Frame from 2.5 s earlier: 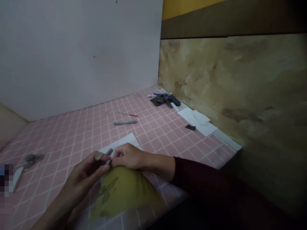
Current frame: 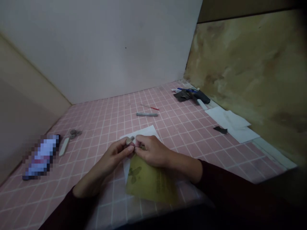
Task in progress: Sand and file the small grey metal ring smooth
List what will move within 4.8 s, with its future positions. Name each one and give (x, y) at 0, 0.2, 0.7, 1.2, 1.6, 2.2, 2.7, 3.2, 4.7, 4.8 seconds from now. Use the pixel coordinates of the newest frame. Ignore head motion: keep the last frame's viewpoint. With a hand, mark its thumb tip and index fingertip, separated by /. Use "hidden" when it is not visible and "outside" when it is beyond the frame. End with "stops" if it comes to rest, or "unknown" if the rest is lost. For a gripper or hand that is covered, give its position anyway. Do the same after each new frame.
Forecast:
yellow-backed sandpaper sheet: (150, 180) (148, 172) (149, 171) (147, 178) (148, 175) (150, 180) (149, 179) (150, 174) hidden hidden
small grey metal ring: (134, 146) (133, 148) (134, 149) (133, 148) (134, 148) (134, 147) (134, 149) (134, 149) (139, 169) (139, 171)
left hand: (133, 148)/(133, 151) (133, 149)/(133, 148) (133, 150)/(132, 149) (133, 149)/(133, 149) (134, 149)/(134, 150) (134, 147)/(135, 148) (133, 150)/(134, 150) (133, 150)/(133, 148) (141, 173)/(138, 174) (140, 175)/(137, 176)

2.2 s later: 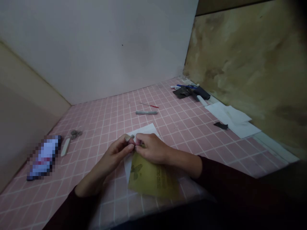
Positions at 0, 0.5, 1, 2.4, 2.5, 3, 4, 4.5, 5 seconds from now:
yellow-backed sandpaper sheet: (151, 178) (150, 176) (150, 171) hidden hidden (164, 151) (172, 183) (172, 135) (168, 134)
small grey metal ring: (134, 145) (134, 147) (134, 147) (140, 167) (140, 168) (138, 175) (123, 151) (115, 140) (119, 137)
white paper sheet: (143, 135) (143, 135) (143, 135) (143, 135) (143, 135) (143, 135) (143, 135) (143, 135) (140, 158)
left hand: (134, 145)/(135, 146) (133, 149)/(134, 148) (133, 148)/(133, 146) (141, 170)/(138, 171) (141, 173)/(137, 174) (138, 182)/(138, 180) (130, 198)/(129, 196) (116, 139)/(115, 144) (121, 136)/(117, 139)

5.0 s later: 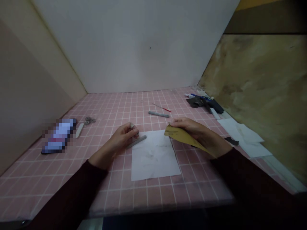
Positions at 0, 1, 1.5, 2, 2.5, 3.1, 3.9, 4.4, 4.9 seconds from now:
yellow-backed sandpaper sheet: (185, 137) (172, 164) (171, 169) (169, 166) (169, 173) (166, 173) (166, 172) (168, 169) (170, 173)
small grey metal ring: (137, 130) (141, 132) (148, 138) (149, 140) (146, 143) (149, 142) stops
white paper sheet: (153, 154) (140, 163) stops
left hand: (140, 130)/(135, 132) (141, 131)/(140, 134) (148, 137)/(148, 139) (149, 142)/(147, 139) (147, 144)/(146, 146) (148, 142)/(146, 146) (150, 141)/(149, 144) (151, 142)/(150, 143) (153, 143)/(150, 147)
right hand: (170, 124)/(170, 126) (152, 138)/(156, 140) (152, 144)/(155, 144) (147, 142)/(153, 145) (144, 146)/(151, 151) (148, 145)/(152, 150) (150, 145)/(152, 150) (153, 142)/(157, 146) (154, 145)/(156, 149)

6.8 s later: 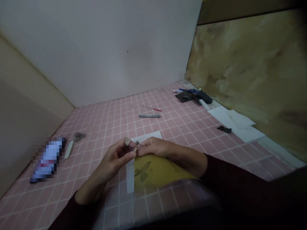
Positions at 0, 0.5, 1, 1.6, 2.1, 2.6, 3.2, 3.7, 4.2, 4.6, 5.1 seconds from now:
yellow-backed sandpaper sheet: (156, 172) (160, 178) (158, 177) (159, 180) (158, 179) (159, 182) (157, 180) (158, 175) (160, 178) (159, 177) (159, 182)
left hand: (135, 153)/(135, 149) (138, 150)/(137, 151) (136, 152)/(134, 154) (136, 154)/(134, 152) (138, 153)/(136, 153) (137, 152)/(135, 155) (136, 151)/(134, 151) (137, 154)/(136, 152) stops

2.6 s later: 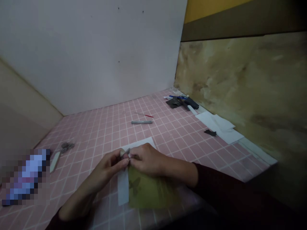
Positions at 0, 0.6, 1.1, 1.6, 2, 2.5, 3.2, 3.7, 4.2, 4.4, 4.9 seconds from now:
yellow-backed sandpaper sheet: (150, 190) (148, 188) (149, 183) (151, 186) (150, 185) (150, 190) (149, 183) (148, 188) (147, 181) (150, 177) (156, 147)
small grey metal ring: (129, 158) (127, 159) (128, 162) (129, 157) (128, 161) (128, 160) (128, 161) (129, 158) (128, 156) (121, 151) (125, 150)
left hand: (128, 160)/(126, 164) (127, 160)/(125, 159) (128, 163)/(126, 161) (128, 158)/(127, 159) (127, 162)/(127, 159) (128, 162)/(128, 161) (127, 161)/(127, 157) (128, 160)/(127, 160) (127, 159)/(126, 156) (122, 150)/(122, 152) (126, 149)/(124, 152)
right hand: (131, 162)/(134, 165) (128, 161)/(135, 164) (128, 164)/(134, 166) (131, 160)/(132, 164) (128, 163)/(136, 165) (129, 162)/(136, 164) (128, 162)/(135, 165) (130, 161)/(136, 163) (130, 155)/(137, 158) (133, 155)/(141, 156) (140, 135)/(145, 139)

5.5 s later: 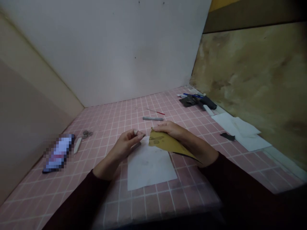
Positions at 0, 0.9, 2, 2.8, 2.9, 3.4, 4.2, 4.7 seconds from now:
yellow-backed sandpaper sheet: hidden (163, 156) (159, 148) (199, 89) (202, 86) (193, 107) stops
small grey metal ring: (143, 135) (135, 137) (138, 140) (135, 139) (135, 138) (135, 138) (135, 139) (135, 141)
red-handled needle file: (156, 111) (156, 111) (156, 111) (156, 111) (156, 111) (156, 111) (153, 110) (148, 131)
left hand: (144, 137)/(142, 139) (135, 135)/(136, 142) (138, 136)/(139, 145) (136, 136)/(135, 144) (136, 135)/(135, 144) (136, 136)/(135, 143) stops

